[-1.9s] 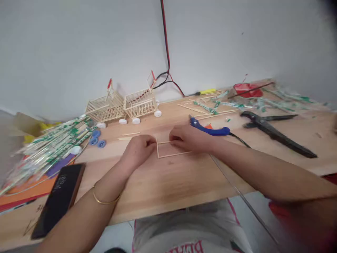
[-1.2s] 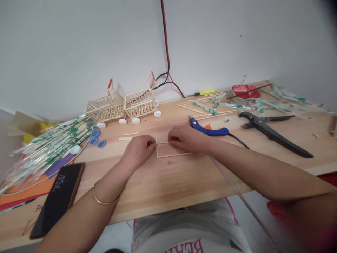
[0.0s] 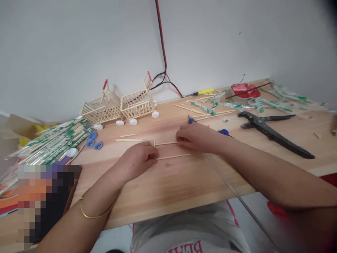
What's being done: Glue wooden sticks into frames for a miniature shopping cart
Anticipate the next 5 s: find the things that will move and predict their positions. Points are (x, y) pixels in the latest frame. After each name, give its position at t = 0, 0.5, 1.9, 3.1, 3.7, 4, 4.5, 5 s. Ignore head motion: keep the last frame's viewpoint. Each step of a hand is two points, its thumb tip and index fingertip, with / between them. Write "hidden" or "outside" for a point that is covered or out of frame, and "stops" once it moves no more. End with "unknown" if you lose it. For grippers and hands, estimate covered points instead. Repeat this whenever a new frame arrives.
U-shaped wooden stick frame: (168, 150) (165, 145) stops
left hand: (154, 159)/(156, 162) (151, 153)/(155, 157) (149, 146)/(152, 149) (148, 145)/(151, 144) (152, 145)/(149, 151) (151, 145)/(149, 150) stops
right hand: (181, 142)/(181, 143) (176, 139)/(178, 142) (175, 137)/(176, 139) stops

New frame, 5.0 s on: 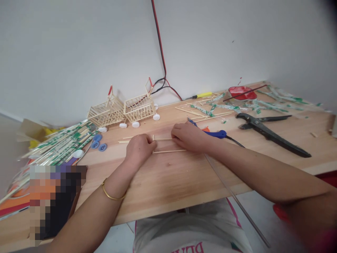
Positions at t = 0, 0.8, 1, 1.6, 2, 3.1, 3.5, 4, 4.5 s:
U-shaped wooden stick frame: (165, 145) (164, 141) (163, 142) (163, 139) (163, 138) (163, 136) (166, 136) (169, 135) (154, 126)
left hand: (153, 143)/(152, 148) (155, 136)/(154, 138) (154, 136)/(153, 140) (154, 138)/(153, 140) (152, 136)/(152, 141) (151, 135)/(155, 138) (158, 139)/(161, 138) (163, 147)/(165, 148) (157, 137)/(159, 136)
right hand: (173, 138)/(175, 139) (174, 133)/(175, 136) (173, 133)/(174, 135) (175, 131)/(175, 134) (173, 134)/(174, 131) (157, 133)/(156, 134) (161, 132)/(160, 133) (163, 132)/(162, 130) (162, 136)/(161, 135)

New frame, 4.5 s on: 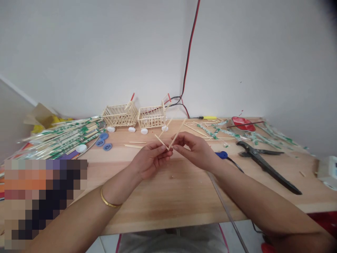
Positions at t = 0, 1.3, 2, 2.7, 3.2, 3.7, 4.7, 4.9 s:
U-shaped wooden stick frame: (168, 137) (171, 137) (180, 150) (173, 147) (171, 152) (165, 156) (165, 160) (166, 160)
blue hot glue gun: (212, 153) (212, 153) (212, 153) (212, 153) (212, 153) (212, 153) (202, 151) (208, 145)
left hand: (168, 148)/(170, 147) (169, 151)/(168, 149) (168, 149)/(171, 151) (169, 150)/(170, 152) (173, 154)/(174, 153) (174, 157)/(174, 157) (168, 159)/(169, 161) (167, 159)/(170, 160)
right hand: (175, 148)/(173, 147) (176, 146)/(174, 144) (176, 145)/(174, 147) (180, 144)/(177, 139) (178, 149)/(174, 151) (176, 153)/(175, 155) (213, 159)/(201, 147) (206, 155)/(202, 148)

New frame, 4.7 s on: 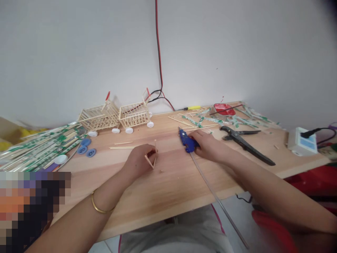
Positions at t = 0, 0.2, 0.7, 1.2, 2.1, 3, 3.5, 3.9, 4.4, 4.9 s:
blue hot glue gun: (187, 141) (191, 136) (164, 133) (164, 132) (183, 146) (179, 148) (179, 147) (178, 147) (179, 148) (189, 129)
right hand: (199, 147)/(187, 137) (191, 145)/(187, 138) (158, 147)/(158, 143) (158, 144)/(158, 139) (171, 150)/(180, 158) (169, 152)/(179, 160) (169, 151)/(180, 160) (168, 150)/(179, 159) (168, 153)/(180, 161) (182, 140)/(190, 131)

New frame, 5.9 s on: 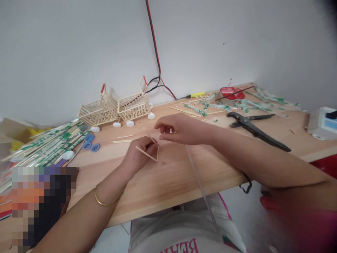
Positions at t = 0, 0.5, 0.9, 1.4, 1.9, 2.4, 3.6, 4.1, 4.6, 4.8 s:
left hand: (157, 145)/(157, 146) (153, 147)/(155, 147) (146, 162)/(144, 163) (152, 157)/(148, 161) (150, 152)/(148, 156) stops
right hand: (164, 136)/(158, 131) (156, 139)/(154, 141) (157, 137)/(157, 140) (163, 139)/(162, 141) (165, 137)/(166, 139) (164, 139)/(165, 140) stops

